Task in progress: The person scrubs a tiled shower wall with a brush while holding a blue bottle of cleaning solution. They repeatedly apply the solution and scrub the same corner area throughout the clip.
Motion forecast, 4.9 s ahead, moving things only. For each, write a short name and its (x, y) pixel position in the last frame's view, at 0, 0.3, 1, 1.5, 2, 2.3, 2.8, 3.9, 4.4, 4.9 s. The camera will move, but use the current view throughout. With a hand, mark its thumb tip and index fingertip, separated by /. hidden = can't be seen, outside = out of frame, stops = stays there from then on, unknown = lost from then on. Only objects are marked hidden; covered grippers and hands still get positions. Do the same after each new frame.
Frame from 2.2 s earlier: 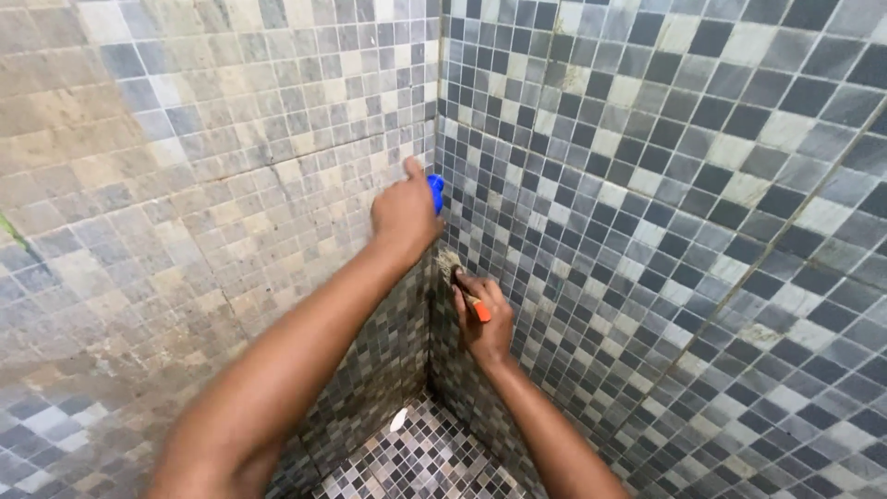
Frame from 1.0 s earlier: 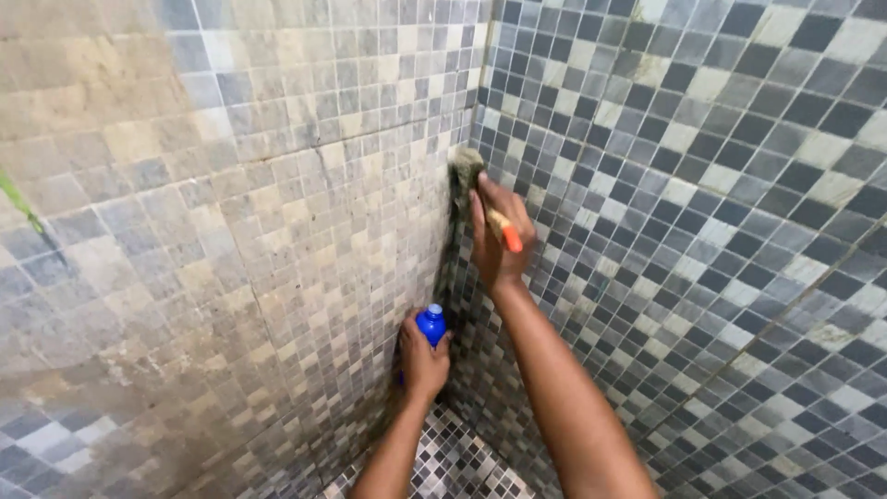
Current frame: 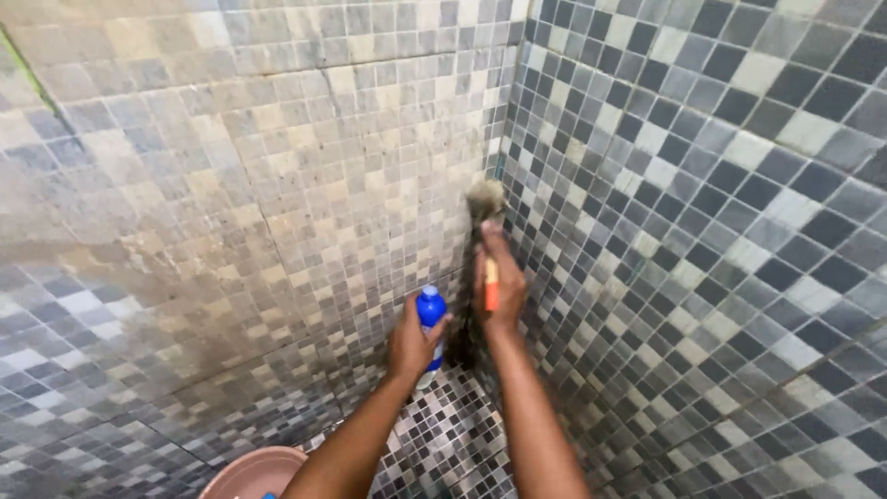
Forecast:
blue cleaner bottle: (431, 317) (429, 314) (429, 322) (434, 320) (439, 336) (429, 328) (434, 329) (437, 324) stops
wooden brush with orange tip: (488, 243) (475, 294) (463, 303) (460, 304) (487, 244) (466, 304) (475, 282) (520, 266) (509, 295) (469, 333)
left hand: (452, 318)/(423, 296) (446, 317)/(418, 297) (446, 330)/(424, 302) (449, 328)/(425, 301) (453, 340)/(431, 315) (447, 331)/(423, 308) (450, 335)/(427, 311) stops
right hand: (483, 251)/(484, 229) (468, 305)/(472, 280) (453, 310)/(458, 284) (450, 311)/(457, 287) (479, 256)/(486, 230) (462, 315)/(466, 291) (465, 289)/(475, 266) (510, 281)/(515, 249) (506, 318)/(506, 281) (475, 358)/(468, 318)

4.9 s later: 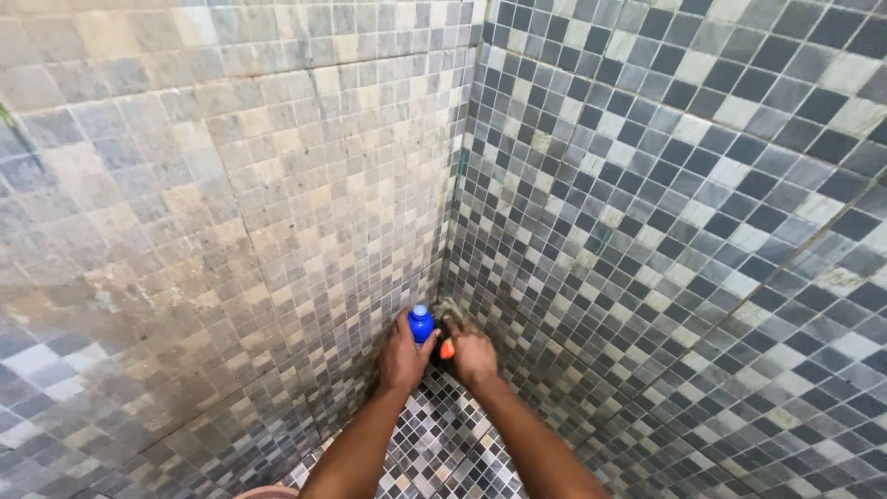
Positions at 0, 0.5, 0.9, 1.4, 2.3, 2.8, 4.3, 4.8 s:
wooden brush with orange tip: (446, 328) (449, 282) (493, 255) (440, 307) (466, 251) (455, 348) (476, 310) (494, 293)
right hand: (457, 351)/(442, 314) (462, 314)/(453, 265) (497, 262)/(490, 232) (443, 330)/(437, 290) (461, 264)/(463, 239) (469, 371)/(458, 341) (490, 330)/(483, 315) (508, 316)/(497, 282)

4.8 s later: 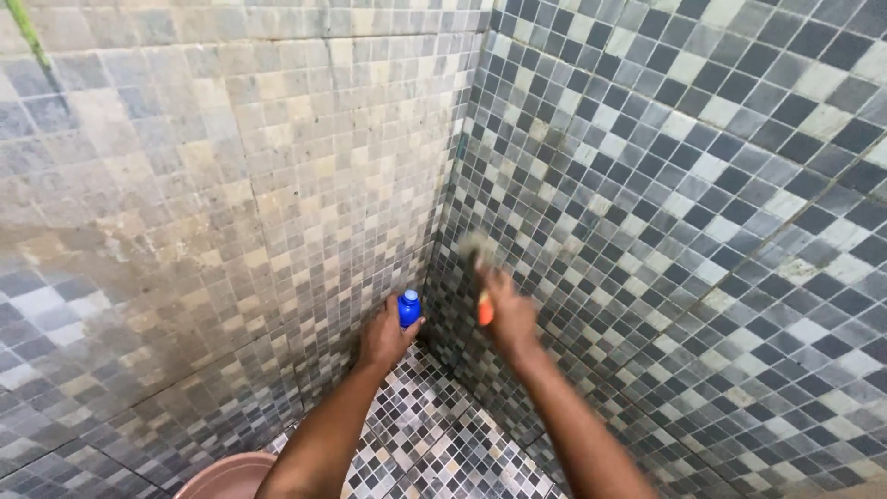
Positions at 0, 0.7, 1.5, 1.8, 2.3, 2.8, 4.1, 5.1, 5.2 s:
blue cleaner bottle: (409, 313) (424, 330) (452, 376) (451, 382) (451, 382) (448, 372) (491, 350) hidden hidden
wooden brush with orange tip: (480, 277) (475, 283) (459, 313) (460, 325) (423, 303) (420, 299) (436, 276) (510, 213) (477, 238)
left hand: (422, 324)/(398, 303) (436, 341)/(418, 316) (475, 376)/(446, 333) (450, 346)/(456, 319) (433, 300)/(424, 310) (424, 287)/(419, 298) (448, 266)/(438, 274) (522, 214)/(500, 195) (489, 228)/(473, 215)
right hand: (491, 300)/(483, 267) (480, 294)/(477, 269) (464, 325)/(462, 313) (462, 332)/(455, 323) (460, 411)/(480, 374) (455, 371)/(441, 367) (473, 364)/(486, 342) (440, 379)/(426, 378) (435, 385)/(419, 376)

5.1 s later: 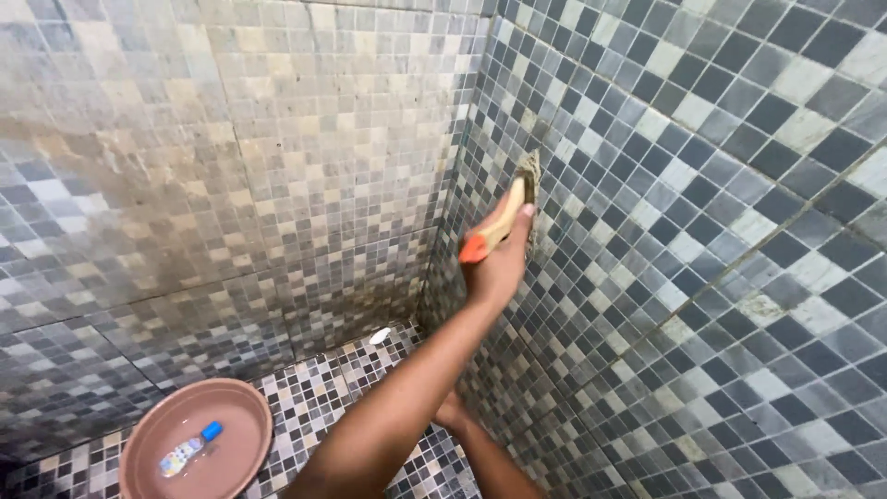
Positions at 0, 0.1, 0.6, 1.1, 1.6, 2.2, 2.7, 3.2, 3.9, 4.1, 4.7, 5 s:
blue cleaner bottle: hidden hidden (490, 393) (462, 424) (461, 407) (456, 413) (448, 413) (441, 424) (444, 437) (435, 434) (473, 442) (486, 456)
wooden brush with orange tip: (510, 208) (477, 230) (464, 261) (525, 244) (471, 194) (440, 243) (431, 255) (532, 267) (517, 299) (587, 412) (483, 273) (549, 347)
left hand: (519, 211)/(506, 189) (489, 222)/(480, 206) (474, 258)/(468, 264) (530, 252)/(524, 242) (478, 195)/(479, 186) (445, 242)/(449, 246) (438, 255)/(433, 239) (537, 268)/(532, 236) (522, 295)/(529, 302) (593, 419)/(595, 381) (493, 280)/(480, 255) (559, 354)/(547, 312)
right hand: (442, 373)/(429, 369) (431, 377)/(419, 364) (470, 409)/(487, 378) (440, 435)/(452, 412) (441, 415)/(458, 394) (438, 422)/(455, 402) (428, 424)/(444, 400) (422, 428)/(437, 402) (422, 438)/(443, 415) (407, 443)/(431, 413) (451, 449)/(475, 431) (472, 441)/(498, 432)

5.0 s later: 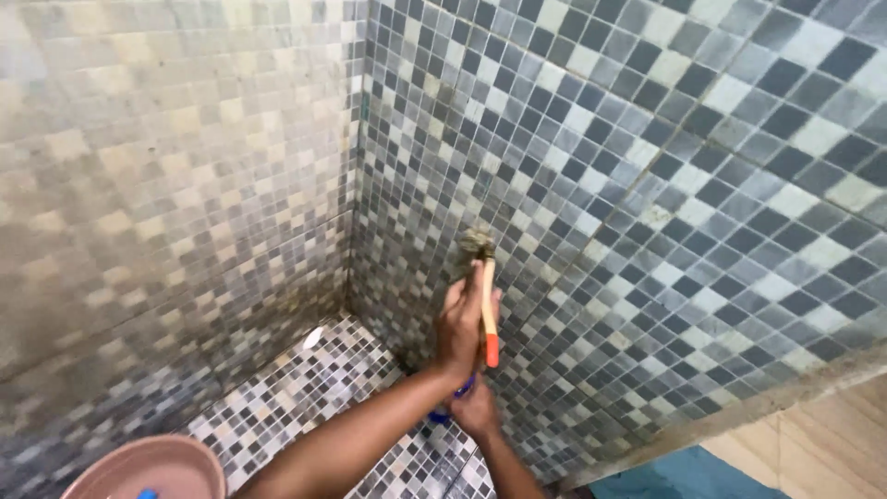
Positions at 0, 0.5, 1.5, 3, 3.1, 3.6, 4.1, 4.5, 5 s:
blue cleaner bottle: (452, 398) (420, 342) (469, 405) (447, 371) (447, 371) (443, 376) (434, 382) stops
wooden brush with orange tip: (486, 284) (584, 336) (423, 280) (390, 324) (396, 320) (403, 204) (376, 276) (369, 234) (366, 243)
left hand: (495, 288)/(478, 256) (593, 349)/(581, 311) (420, 269)/(427, 272) (389, 306)/(394, 318) (394, 305)/(400, 321) (395, 200)/(398, 197) (376, 259)/(381, 274) (363, 226)/(367, 228) (363, 233)/(366, 238)
right hand: (435, 391)/(454, 376) (402, 356)/(427, 329) (456, 418)/(460, 393) (427, 378)/(447, 348) (428, 379)/(446, 349) (427, 382)/(442, 353) (419, 388)/(431, 360) stops

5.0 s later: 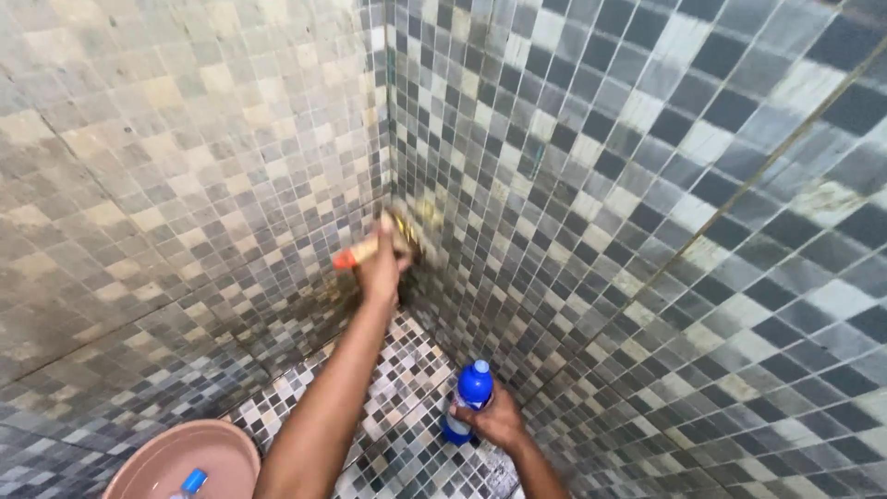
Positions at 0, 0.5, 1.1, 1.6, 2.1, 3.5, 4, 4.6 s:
blue cleaner bottle: (468, 399) (464, 403) (462, 413) (467, 403) (487, 409) (481, 405) (476, 410) (483, 428)
wooden brush with orange tip: (389, 241) (399, 321) (397, 275) (414, 251) (416, 281) (436, 275) (436, 262) (463, 249)
left hand: (386, 231)/(391, 235) (402, 307)/(408, 322) (396, 271)/(390, 264) (420, 240)/(418, 236) (417, 274)/(417, 268) (440, 275)/(433, 259) (437, 256)/(432, 240) (461, 236)/(464, 225)
right hand: (450, 413)/(468, 375) (443, 414)/(461, 381) (445, 423)/(460, 390) (449, 416)/(464, 386) (468, 419)/(484, 384) (461, 416)/(479, 386) (455, 419)/(479, 383) (471, 431)/(471, 400)

